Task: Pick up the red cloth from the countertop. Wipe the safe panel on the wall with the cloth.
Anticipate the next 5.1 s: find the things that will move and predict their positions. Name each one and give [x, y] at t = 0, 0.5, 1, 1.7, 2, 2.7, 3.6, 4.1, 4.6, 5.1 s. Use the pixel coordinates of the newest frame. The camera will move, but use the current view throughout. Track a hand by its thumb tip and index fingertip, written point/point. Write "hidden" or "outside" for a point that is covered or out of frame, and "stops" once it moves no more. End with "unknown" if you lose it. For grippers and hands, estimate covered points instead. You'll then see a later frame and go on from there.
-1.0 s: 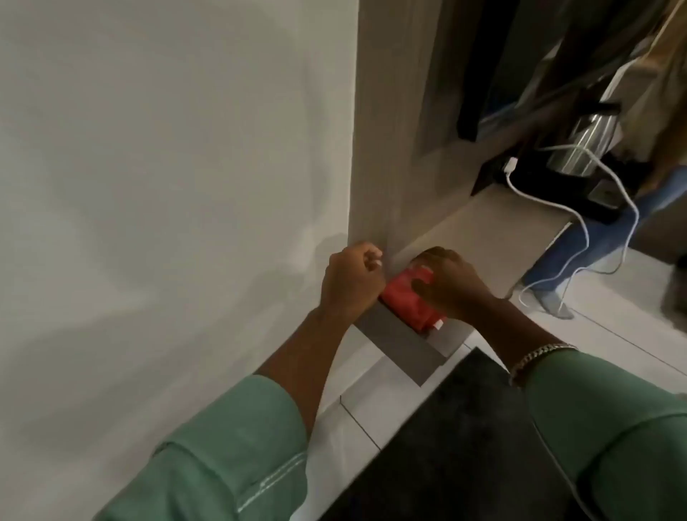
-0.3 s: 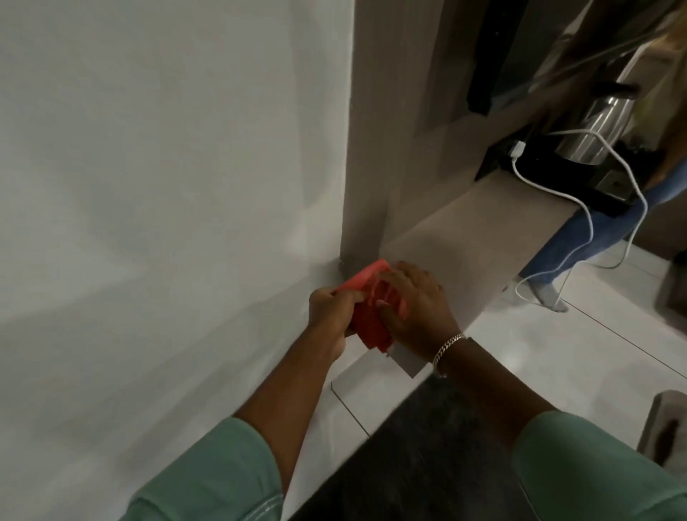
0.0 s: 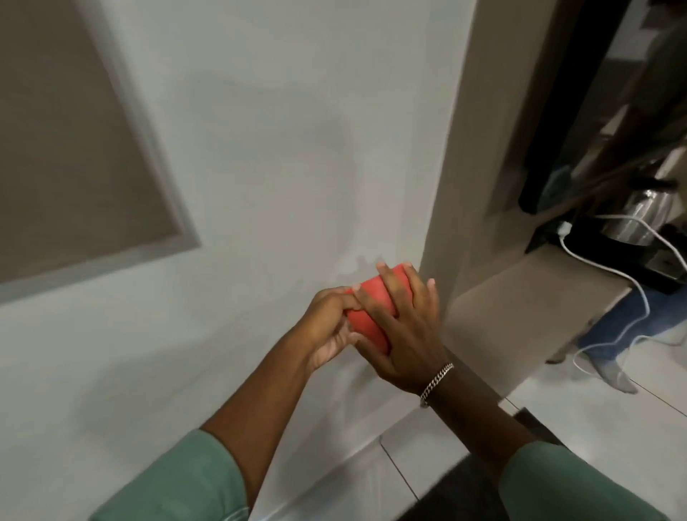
red cloth: [379, 307] outside outside outside outside outside outside outside hidden outside
left hand: [362, 307]/[379, 301] outside unknown
right hand: [351, 331]/[356, 290] outside outside outside outside outside outside outside unknown

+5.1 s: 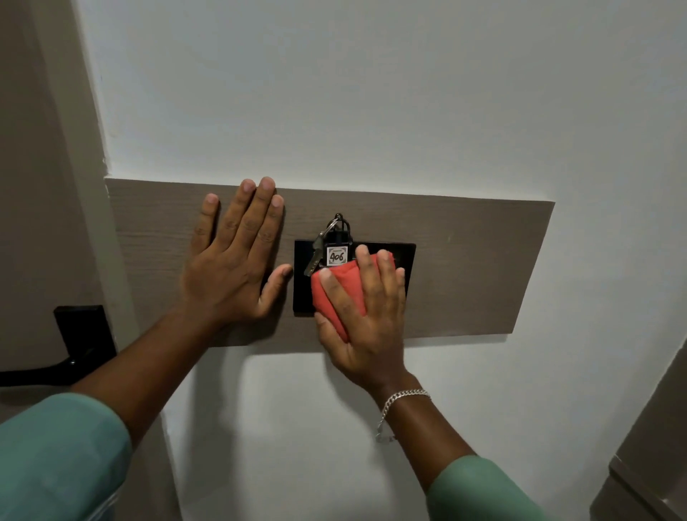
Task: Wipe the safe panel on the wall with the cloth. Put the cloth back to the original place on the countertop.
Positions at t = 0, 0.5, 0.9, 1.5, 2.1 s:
red cloth: [347, 292] [380, 263] [390, 267] [508, 296] [686, 466]
left hand: [284, 256]/[269, 191] [286, 257]/[270, 192] [322, 261]/[304, 199] [513, 291]/[504, 285] [672, 454]/[651, 440]
right hand: [324, 306]/[333, 263] [361, 273]/[365, 225] [381, 280]/[375, 234] [483, 301]/[526, 261] outside

